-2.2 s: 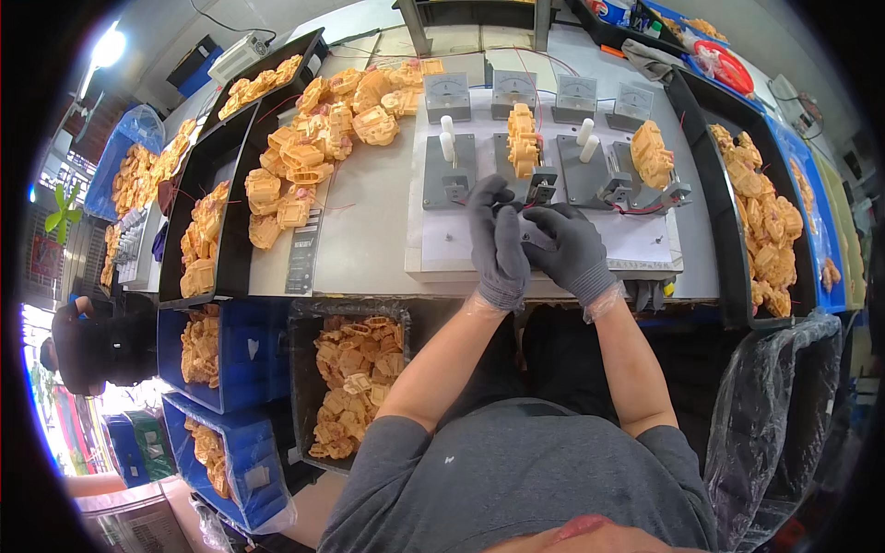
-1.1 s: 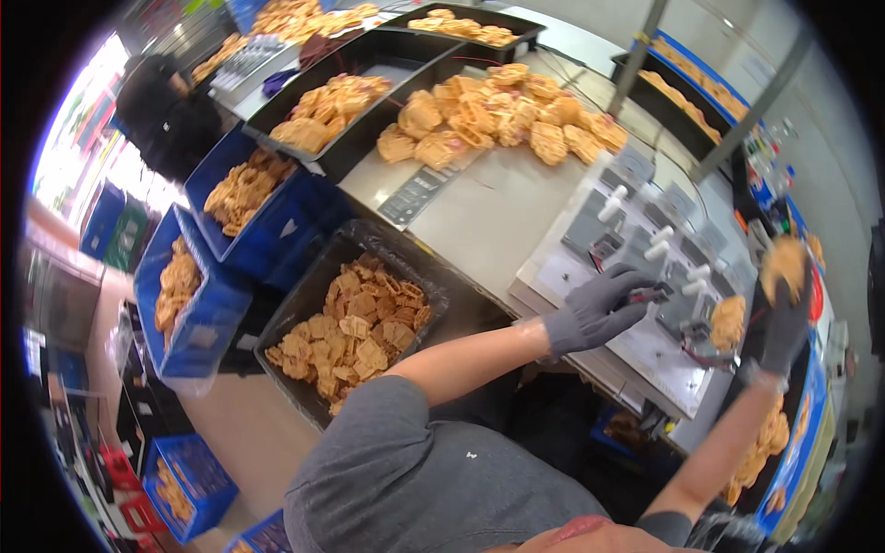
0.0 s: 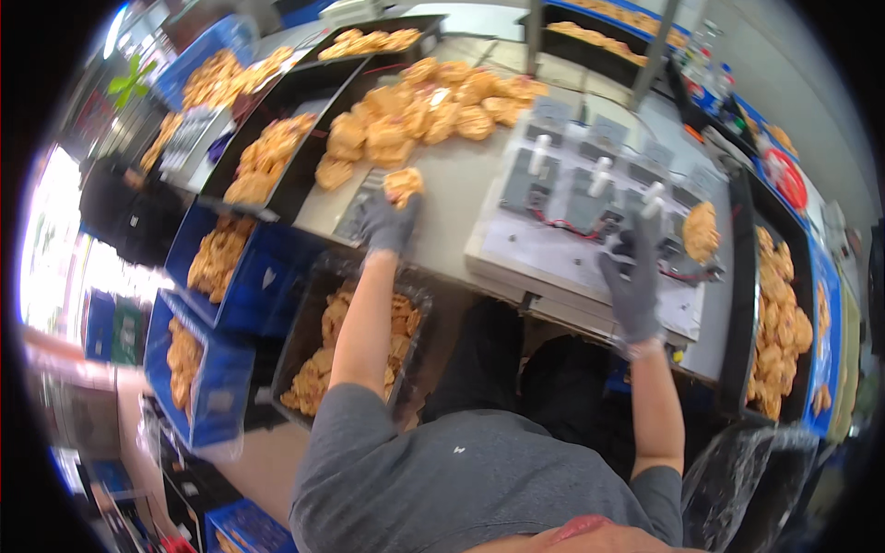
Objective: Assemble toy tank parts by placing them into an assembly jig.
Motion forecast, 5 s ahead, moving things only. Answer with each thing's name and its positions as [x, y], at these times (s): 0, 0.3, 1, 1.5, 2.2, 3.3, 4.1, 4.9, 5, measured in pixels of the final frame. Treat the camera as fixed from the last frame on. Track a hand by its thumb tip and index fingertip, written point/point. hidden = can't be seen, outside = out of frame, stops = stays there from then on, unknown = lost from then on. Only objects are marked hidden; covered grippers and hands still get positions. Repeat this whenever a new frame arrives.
tan plastic toy tank gearbox: [701, 231] [701, 231] [701, 231] [701, 231] [701, 231] [701, 231] [701, 231] [721, 212] [734, 212]
tan plastic toy tank gearbox: [402, 187] [410, 176] [606, 165] [603, 181] stops
left hand: [415, 199]/[385, 188] [414, 170]/[390, 160] [617, 187]/[612, 161] [570, 224]/[570, 207] [563, 216]/[565, 206] [702, 305]/[706, 274] [703, 305]/[709, 265] [684, 308]/[695, 282] [689, 309]/[700, 283]
right hand: [608, 259]/[633, 218] [590, 259]/[608, 224] [589, 262]/[595, 231] [577, 264]/[590, 249] [679, 304]/[684, 309] [674, 312]/[685, 303] [669, 312]/[681, 293] [722, 224]/[733, 206] [739, 229]/[751, 211]

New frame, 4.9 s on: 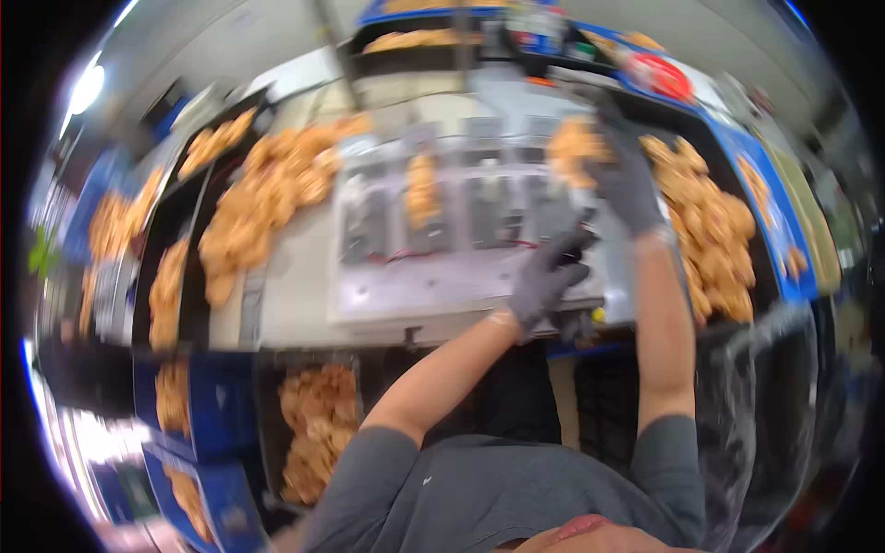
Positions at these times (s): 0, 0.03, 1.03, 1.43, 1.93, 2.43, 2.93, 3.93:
tan plastic toy tank gearbox: [577, 151] [593, 141] hidden hidden hidden hidden hidden hidden
tan plastic toy tank gearbox: [219, 288] [219, 288] [234, 292] [263, 282] [322, 279] [491, 304] [567, 148] [566, 185]
left hand: [575, 271]/[579, 236] [581, 268]/[585, 235] [277, 294]/[261, 279] [275, 299]/[255, 285] [294, 304]/[323, 269] [455, 294]/[477, 259] [580, 157]/[564, 133] [492, 315]/[494, 294]
right hand: [581, 162]/[590, 136] [606, 156]/[614, 131] [640, 214]/[646, 179] [593, 269]/[593, 239] [502, 311]/[494, 279] [522, 276]/[521, 235] [570, 255]/[585, 230] [575, 267]/[584, 242]

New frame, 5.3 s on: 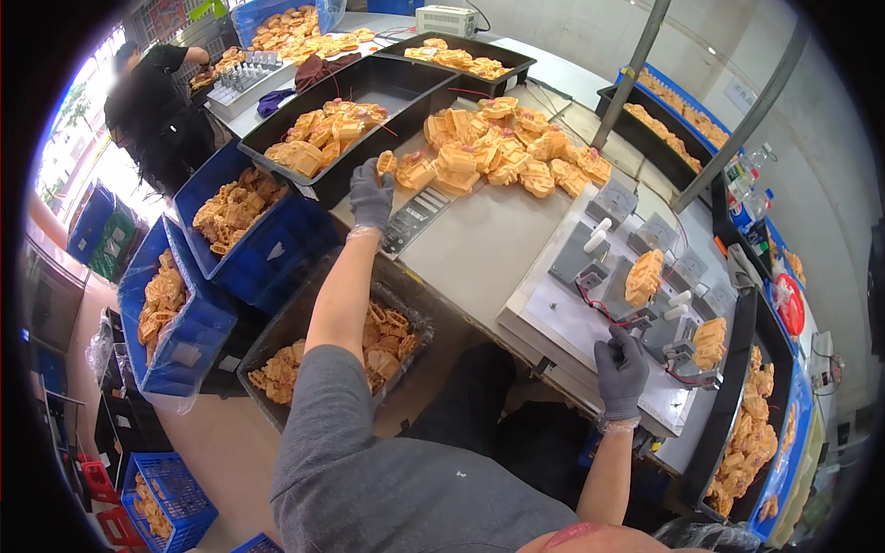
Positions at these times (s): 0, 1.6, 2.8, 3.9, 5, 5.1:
tan plastic toy tank gearbox: [386, 167] [421, 235] [630, 365] [599, 347] [644, 271] [663, 249]
left hand: [390, 176]/[379, 162] [398, 233]/[413, 226] [614, 383]/[624, 354] [587, 355]/[610, 331] [641, 281]/[631, 241] [667, 248]/[653, 218]
right hand: [603, 346]/[613, 330] [597, 349]/[611, 332] [634, 390]/[632, 360] [654, 298]/[664, 281] [722, 356]/[733, 335] [648, 353]/[669, 326]

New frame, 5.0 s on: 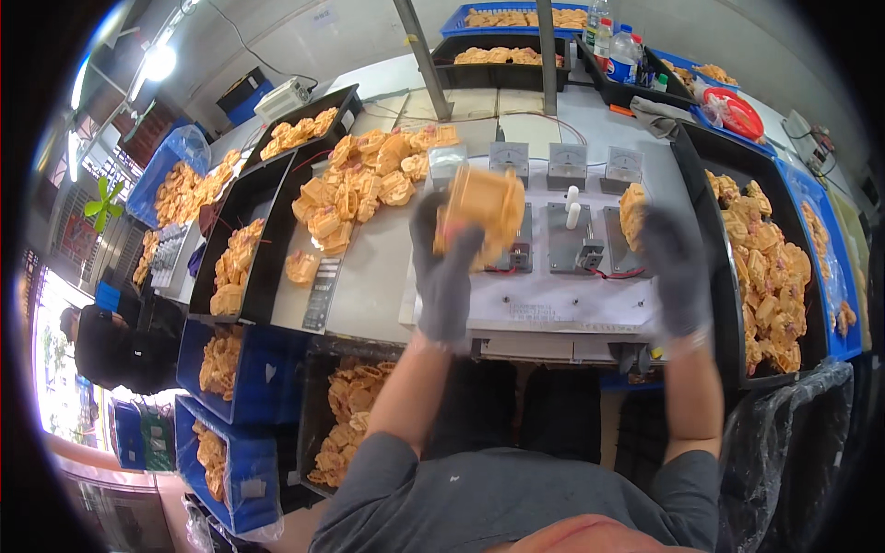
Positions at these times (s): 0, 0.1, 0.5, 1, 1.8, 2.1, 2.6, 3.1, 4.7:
tan plastic toy tank gearbox: [481, 214] [489, 178] [511, 180] [513, 196] [508, 208] stops
left hand: [469, 231]/[451, 198] [479, 179]/[461, 160] [529, 188]/[516, 167] [522, 209]/[515, 186] [484, 265]/[486, 253] stops
right hand: [644, 227]/[642, 198] [549, 283]/[552, 243] [518, 304]/[517, 264] [516, 300]/[520, 262] [637, 301]/[645, 291] [638, 297]/[646, 300] [638, 299]/[649, 289] stops

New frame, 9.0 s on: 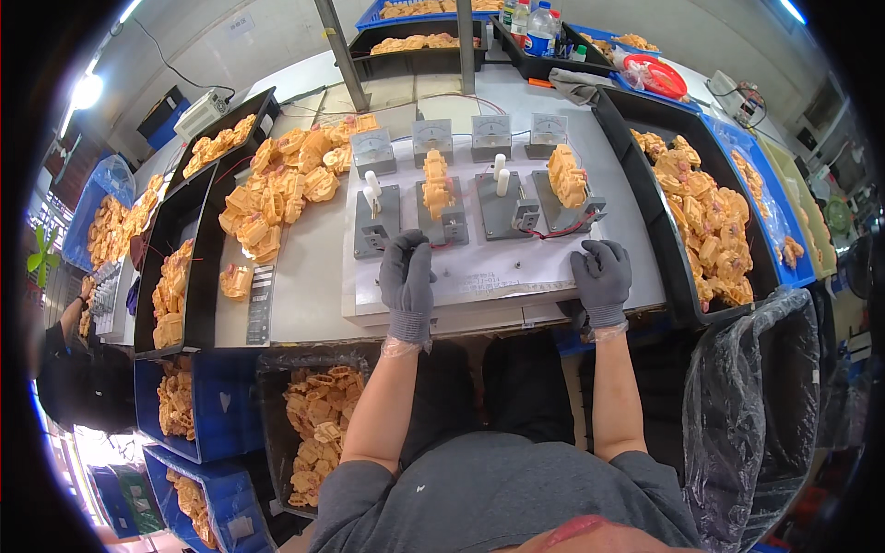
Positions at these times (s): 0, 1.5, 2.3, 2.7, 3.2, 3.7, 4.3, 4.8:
left hand: [420, 246]/[420, 235] [419, 251]/[417, 238] [568, 250]/[564, 223] [580, 252]/[576, 232] [575, 243]/[570, 227] stops

